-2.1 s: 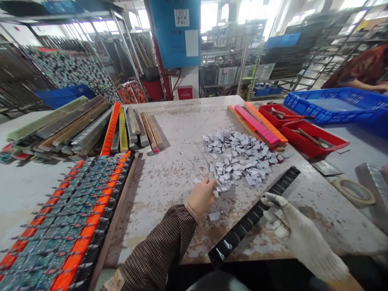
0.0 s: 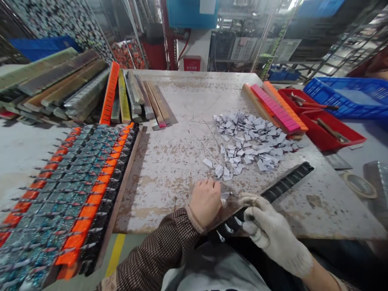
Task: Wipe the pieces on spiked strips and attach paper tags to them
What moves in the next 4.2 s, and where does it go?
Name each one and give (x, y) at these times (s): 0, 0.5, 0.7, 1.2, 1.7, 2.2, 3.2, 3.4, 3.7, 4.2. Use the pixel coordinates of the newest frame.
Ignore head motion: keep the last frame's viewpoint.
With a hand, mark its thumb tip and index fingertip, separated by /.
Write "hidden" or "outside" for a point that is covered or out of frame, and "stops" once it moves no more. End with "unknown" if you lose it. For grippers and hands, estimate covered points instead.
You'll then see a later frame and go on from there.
black slotted strip: (264, 200) (267, 202) (268, 200) (261, 202) (262, 199) (263, 199) (260, 203) (257, 202) (249, 208) (248, 209)
small pale gray piece: (225, 195) (251, 201) (252, 206) (248, 217) (245, 214) stops
small pale gray piece: hidden hidden hidden hidden hidden (231, 165) (253, 211) (252, 209) (237, 219) (237, 219)
small pale gray piece: hidden hidden hidden hidden hidden hidden (226, 175) (226, 175) (228, 175) (240, 176)
left hand: (220, 199)/(217, 193) (240, 207)/(238, 208) (247, 217)/(240, 210) (229, 246)/(224, 227) (220, 189)/(217, 186) (227, 171)/(231, 166) (235, 237)/(235, 221) (238, 247)/(233, 222) (224, 185)/(225, 184) (232, 189)/(236, 186)
right hand: (246, 219)/(248, 222) (252, 197)/(251, 202) (262, 202)/(260, 207) (250, 209)/(245, 208) (256, 206)/(253, 209) (269, 192)/(268, 193) (259, 205)/(251, 199) (252, 203)/(247, 203) (241, 214)/(246, 216) (260, 194)/(260, 186)

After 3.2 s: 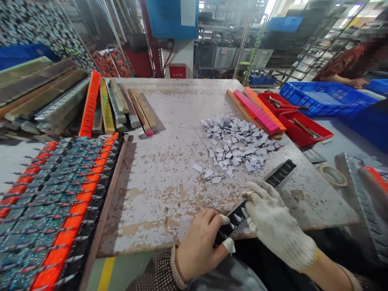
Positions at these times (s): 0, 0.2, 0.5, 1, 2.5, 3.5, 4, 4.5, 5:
black slotted strip: (250, 205) (248, 204) (241, 211) (240, 212) (241, 212) (237, 215) (233, 219) stops
small pale gray piece: (245, 213) (244, 211) (231, 223) (231, 223) hidden hidden hidden hidden hidden
small pale gray piece: (216, 179) (216, 179) (218, 180) (230, 179) hidden hidden hidden hidden hidden
small pale gray piece: hidden hidden hidden hidden (214, 163) (247, 210) (241, 214) hidden hidden
left hand: (230, 243)/(229, 227) (233, 254)/(226, 228) (216, 190)/(216, 189) (223, 193)/(226, 190) (208, 173)/(212, 172) (230, 240)/(229, 228) (229, 239)/(227, 231) (228, 174)/(226, 164) (219, 178)/(224, 178)
right hand: (250, 206)/(242, 202) (243, 205)/(239, 206) (234, 218)/(238, 220) (250, 196)/(248, 187) (260, 210)/(256, 210) (253, 208)/(252, 207) (240, 210)/(242, 213) (275, 203)/(268, 188) (271, 200)/(270, 200)

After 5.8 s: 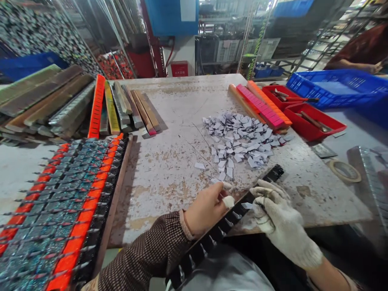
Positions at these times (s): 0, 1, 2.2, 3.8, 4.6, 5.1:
black slotted strip: (228, 222) (228, 219) (232, 216) (236, 215) (230, 218) (225, 223)
small pale gray piece: hidden hidden (231, 165) (257, 173) (248, 204) hidden
left hand: (231, 202)/(229, 200) (220, 218)/(225, 219) (229, 175)/(229, 172) (239, 187)/(252, 182) (231, 232)/(231, 216) (225, 196)/(219, 190)
right hand: (255, 205)/(255, 206) (248, 206)/(245, 204) (252, 199)/(252, 201) (261, 173)/(253, 179) (252, 205)/(246, 202) (243, 202)/(242, 207)

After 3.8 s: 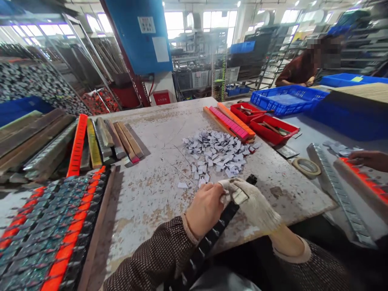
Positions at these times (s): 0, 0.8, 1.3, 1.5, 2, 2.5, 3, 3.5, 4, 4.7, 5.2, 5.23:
black slotted strip: (215, 232) (212, 237) (209, 243) (210, 239) (214, 234) (209, 240) (206, 245) (204, 249) (203, 248) (204, 246) stops
small pale gray piece: (228, 187) (229, 218) hidden hidden hidden hidden hidden hidden hidden hidden hidden hidden
small pale gray piece: hidden hidden hidden hidden hidden hidden (220, 191) (231, 212) (229, 217) (229, 219) stops
left hand: (216, 202)/(225, 196) (216, 252)/(215, 235) (207, 215)/(202, 209) (210, 192)/(206, 183) (206, 192)/(213, 187) (206, 189)/(210, 186) (212, 195)/(214, 193) (224, 221)/(221, 211) (220, 237)/(214, 232) (221, 239)/(214, 232) stops
right hand: (231, 186)/(227, 193) (232, 219)/(228, 217) (223, 217)/(224, 222) (222, 223)/(222, 225) (243, 206)/(241, 206) (240, 201)/(241, 204) (231, 195)/(233, 196) (238, 207)/(235, 204) (234, 213)/(232, 214) (230, 214)/(230, 215) stops

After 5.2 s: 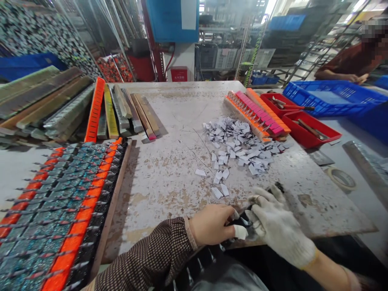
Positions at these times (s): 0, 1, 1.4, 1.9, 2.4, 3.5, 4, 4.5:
black slotted strip: (226, 236) (231, 233) (230, 234) (227, 238) (226, 239) (232, 231) (230, 235) (230, 231)
small pale gray piece: hidden (246, 185) (257, 199) (256, 203) (256, 207) hidden hidden hidden
small pale gray piece: hidden hidden hidden hidden hidden (218, 160) (265, 189) (264, 200)
left hand: (242, 235)/(233, 225) (231, 186)/(235, 185) (237, 196)/(237, 193) (237, 220)/(239, 217) (235, 220)/(238, 218) (217, 165)/(216, 160) (256, 198)/(261, 194) (248, 229)/(249, 218)
right hand: (251, 208)/(251, 209) (251, 180)/(249, 184) (266, 197)/(266, 199) (265, 198)/(262, 196) (259, 201)/(257, 205) (255, 203)/(254, 206) (275, 184)/(266, 187) (266, 196)/(263, 196)

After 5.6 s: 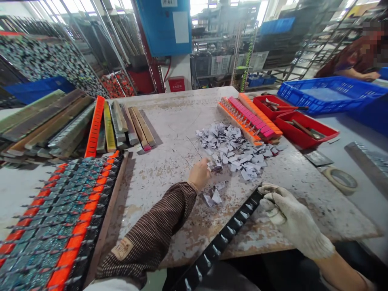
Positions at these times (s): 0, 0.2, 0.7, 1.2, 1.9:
small pale gray piece: (210, 164) (219, 171) (259, 202) (255, 206) hidden
left hand: (207, 170)/(210, 166) (221, 184)/(224, 178) (243, 234)/(243, 219) (244, 238)/(243, 224) (215, 168)/(217, 167)
right hand: (265, 202)/(262, 203) (251, 194)/(249, 190) (262, 198)/(261, 195) (252, 197)/(249, 195) (270, 198)/(265, 199)

